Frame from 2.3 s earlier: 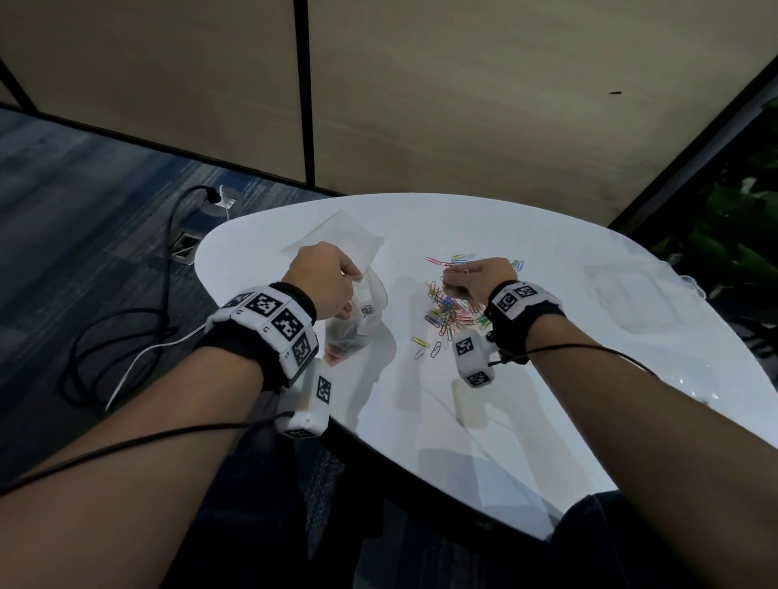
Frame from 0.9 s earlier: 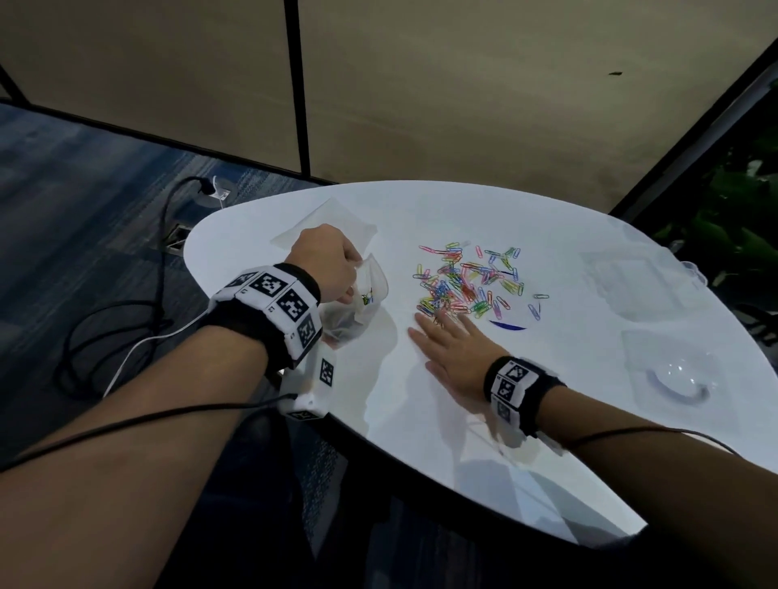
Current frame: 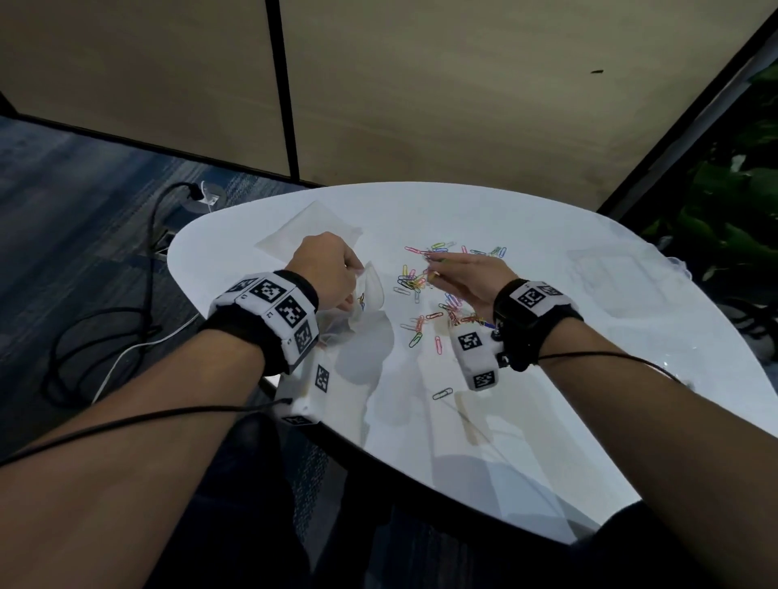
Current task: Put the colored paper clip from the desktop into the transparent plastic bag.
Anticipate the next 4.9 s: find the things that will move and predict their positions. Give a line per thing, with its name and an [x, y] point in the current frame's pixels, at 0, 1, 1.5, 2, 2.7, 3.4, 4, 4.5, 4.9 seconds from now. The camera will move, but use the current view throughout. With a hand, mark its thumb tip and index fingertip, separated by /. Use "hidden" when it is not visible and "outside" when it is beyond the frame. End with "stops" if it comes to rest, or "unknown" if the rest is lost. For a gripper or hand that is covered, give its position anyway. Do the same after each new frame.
clear plastic bag with paper clips: [356, 301] [367, 305] [363, 305] [370, 306] [383, 320] [389, 308] [384, 311] [390, 313] [376, 322]
colored paper clips: [442, 289] [452, 278] [457, 284] [449, 279] [472, 277] [472, 277] [447, 280] [440, 295] [419, 304]
left hand: [342, 270]/[359, 272] [353, 268]/[368, 272] [348, 275]/[365, 273] [361, 276]/[375, 278] [385, 274]/[403, 282] [375, 273]/[395, 275] [373, 276]/[389, 279] [379, 280]/[394, 283] [387, 282]/[397, 282]
right hand: [434, 266]/[430, 261] [430, 326]/[443, 303] [440, 340]/[485, 303] [458, 298]/[456, 300] [406, 299]/[404, 295] [512, 298]/[528, 289] [466, 303]/[461, 308] [446, 273]/[439, 272] [399, 285]/[394, 293]

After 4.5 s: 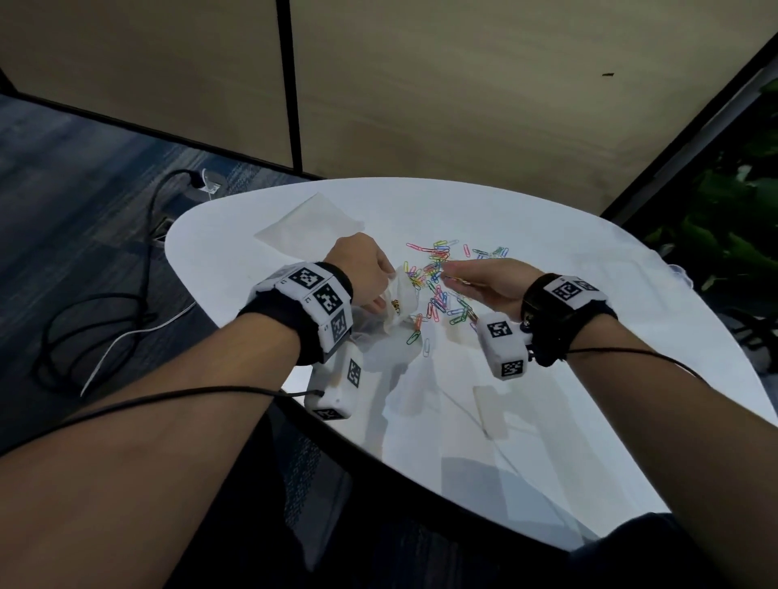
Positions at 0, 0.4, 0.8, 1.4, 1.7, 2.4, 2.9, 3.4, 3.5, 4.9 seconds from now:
clear plastic bag with paper clips: [389, 308] [374, 317] [392, 300] [393, 302] [405, 300] [349, 290] [354, 293] [359, 294] [361, 295] [351, 299]
colored paper clips: [442, 291] [422, 300] [422, 300] [453, 294] [464, 286] [429, 284] [448, 288] [443, 307] [426, 316] [434, 319]
left hand: [379, 275]/[395, 279] [388, 277]/[397, 278] [378, 267]/[397, 271] [383, 263]/[403, 272] [388, 265]/[407, 271] [322, 248]/[340, 252] [328, 253]/[345, 257] [335, 261]/[356, 260] [337, 263]/[357, 262] [332, 259]/[350, 261]
right hand: [448, 271]/[440, 269] [400, 281]/[394, 289] [489, 255]/[509, 247] [469, 279]/[468, 280] [459, 260]/[458, 256] [422, 235]/[431, 226] [401, 296]/[400, 287] [425, 261]/[426, 260] [411, 241]/[409, 243] [447, 313]/[434, 297]

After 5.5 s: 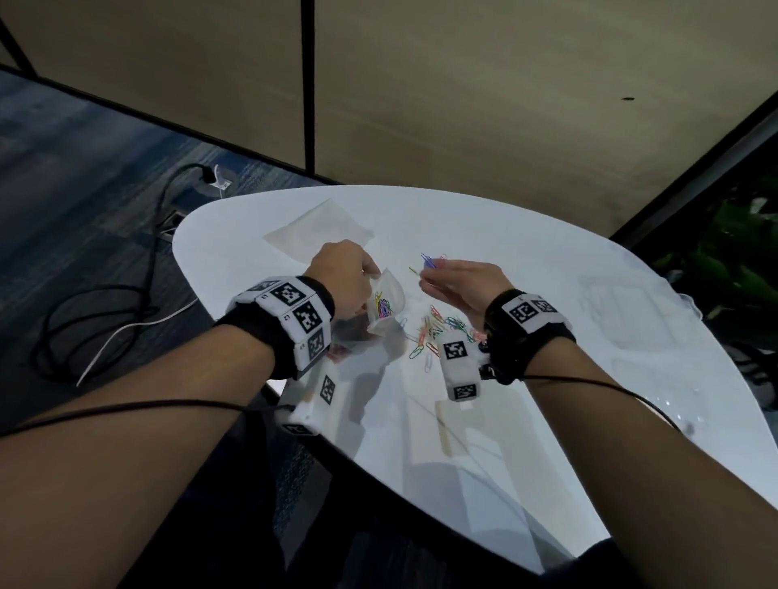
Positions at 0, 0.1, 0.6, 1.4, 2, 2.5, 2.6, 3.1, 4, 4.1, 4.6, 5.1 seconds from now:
clear plastic bag with paper clips: [374, 312] [379, 311] [372, 321] [368, 311] [370, 311] [347, 321] [345, 316] [345, 310] [370, 333] [371, 333] [426, 347] [442, 339]
colored paper clips: [438, 332] [432, 331] [431, 340] [437, 344] [432, 336] [432, 336] [432, 336] [432, 336] [476, 362] [482, 359] [437, 308] [465, 355]
left hand: [358, 278]/[377, 278] [361, 277]/[380, 276] [375, 278]/[390, 281] [352, 274]/[371, 270] [355, 279]/[371, 276] [351, 288]/[364, 277] [338, 277]/[356, 274] [328, 287]/[344, 280] [369, 301]/[375, 308] [374, 303]/[374, 311] [428, 291]/[426, 299] [446, 284]/[450, 292]
right hand: [425, 276]/[429, 270] [408, 274]/[408, 269] [395, 295]/[384, 294] [422, 334]/[419, 311] [423, 288]/[423, 281] [370, 290]/[359, 289] [371, 278]/[357, 276] [370, 267]/[368, 265] [480, 345]/[474, 351] [480, 338]/[476, 337] [439, 317]/[440, 307] [498, 297]/[469, 291]

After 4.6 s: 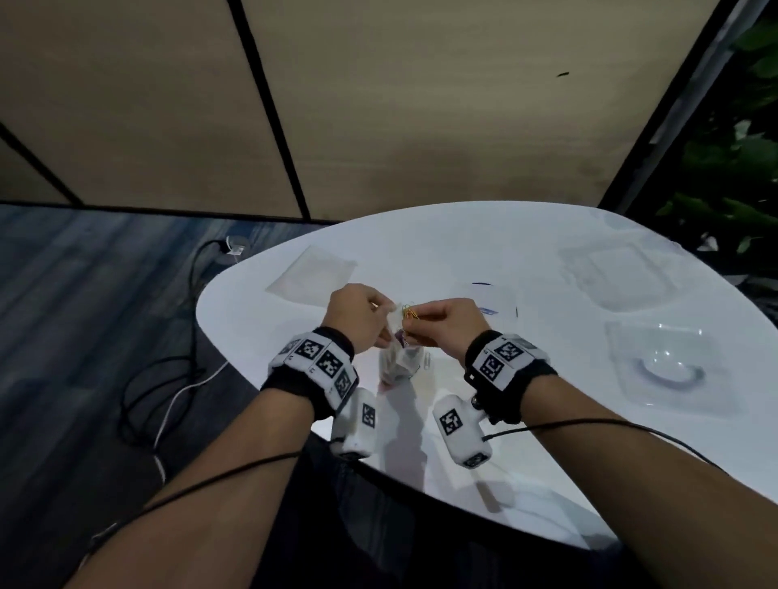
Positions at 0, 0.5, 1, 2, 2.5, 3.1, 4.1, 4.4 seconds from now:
clear plastic bag with paper clips: [399, 353] [413, 343] [392, 334] [379, 336] [369, 346] [370, 330] stops
colored paper clips: [411, 317] [462, 351] [462, 351] [462, 351] [462, 351] [462, 351] [443, 365] [422, 357]
left hand: [389, 306]/[390, 313] [405, 296]/[412, 301] [388, 293]/[394, 298] [374, 299]/[379, 301] [364, 296]/[373, 302] [353, 296]/[365, 298] stops
right hand: [403, 325]/[403, 316] [449, 297]/[423, 297] [494, 316]/[488, 296] [466, 307]/[469, 305] [390, 316]/[385, 329] [460, 354]/[484, 333] [441, 356]/[441, 350] [394, 300]/[394, 293]

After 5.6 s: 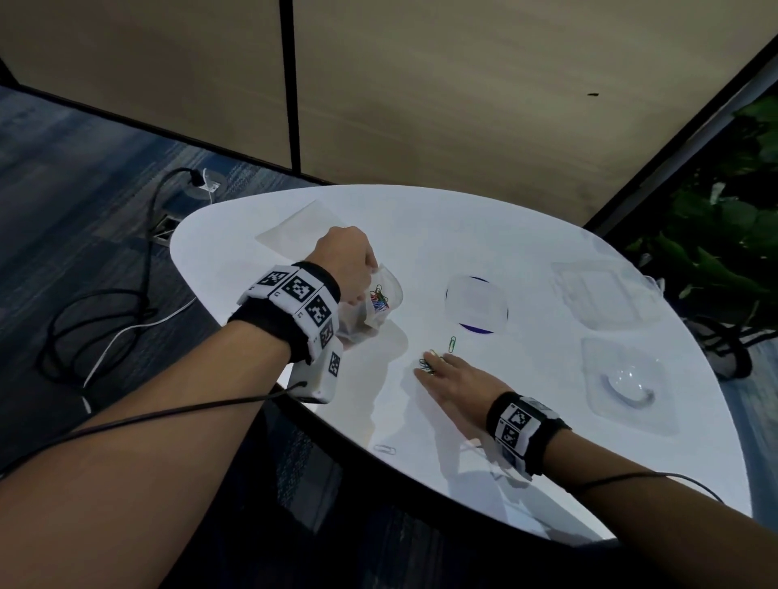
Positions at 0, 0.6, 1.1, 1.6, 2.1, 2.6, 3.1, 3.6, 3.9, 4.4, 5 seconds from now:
colored paper clips: [432, 362] [446, 351] [447, 350] hidden hidden hidden hidden [438, 266] [383, 304] hidden hidden
right hand: [449, 399]/[425, 374] [443, 326]/[446, 324] [414, 273]/[408, 269] [439, 361]/[430, 360] [457, 381]/[436, 371] [460, 379]/[451, 377] [477, 352]/[475, 352] [444, 264]/[448, 258] [394, 293]/[387, 289] [381, 455]/[383, 446] [476, 358]/[483, 356]

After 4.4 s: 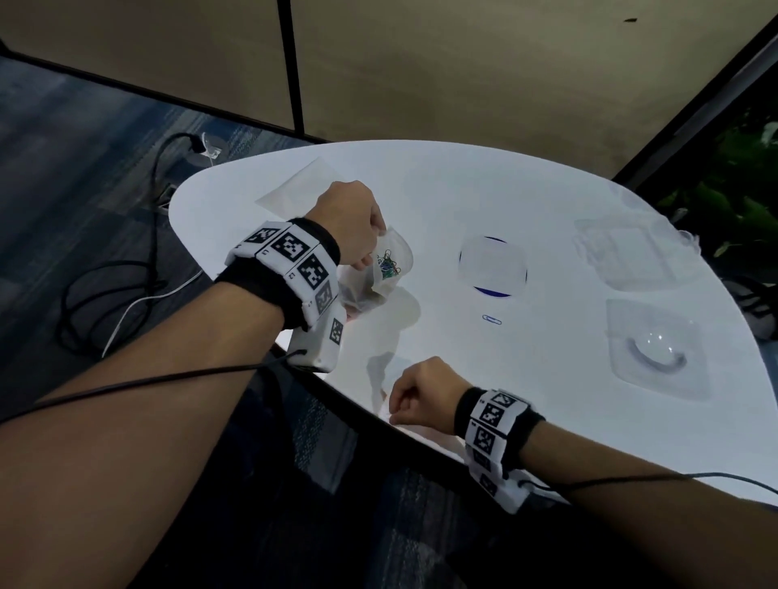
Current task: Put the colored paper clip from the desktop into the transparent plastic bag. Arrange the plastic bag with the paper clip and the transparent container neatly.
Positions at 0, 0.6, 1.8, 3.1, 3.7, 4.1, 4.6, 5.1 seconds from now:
clear plastic bag with paper clips: [377, 273] [379, 273] [404, 283] [415, 266] [422, 252] stops
empty clear plastic bag: [299, 188] [299, 188] [299, 188] [299, 188] [315, 189] [396, 143] [541, 280] [515, 286]
transparent rectangular container: [631, 253] [631, 253] [631, 253] [631, 253] [632, 247] [576, 260] [519, 311] [519, 311]
left hand: [368, 227]/[381, 235] [369, 230]/[381, 236] [399, 219]/[418, 224] [401, 214]/[403, 222] [331, 218]/[329, 202] [379, 164]/[370, 150] [510, 282]/[519, 286] [483, 284]/[508, 266]
right hand: [393, 421]/[394, 413] [492, 322]/[499, 321] [412, 245]/[422, 269] [479, 251]/[479, 246] [598, 295]/[598, 289] [530, 293]/[536, 281] [625, 293]/[614, 290] [635, 340]/[697, 336]

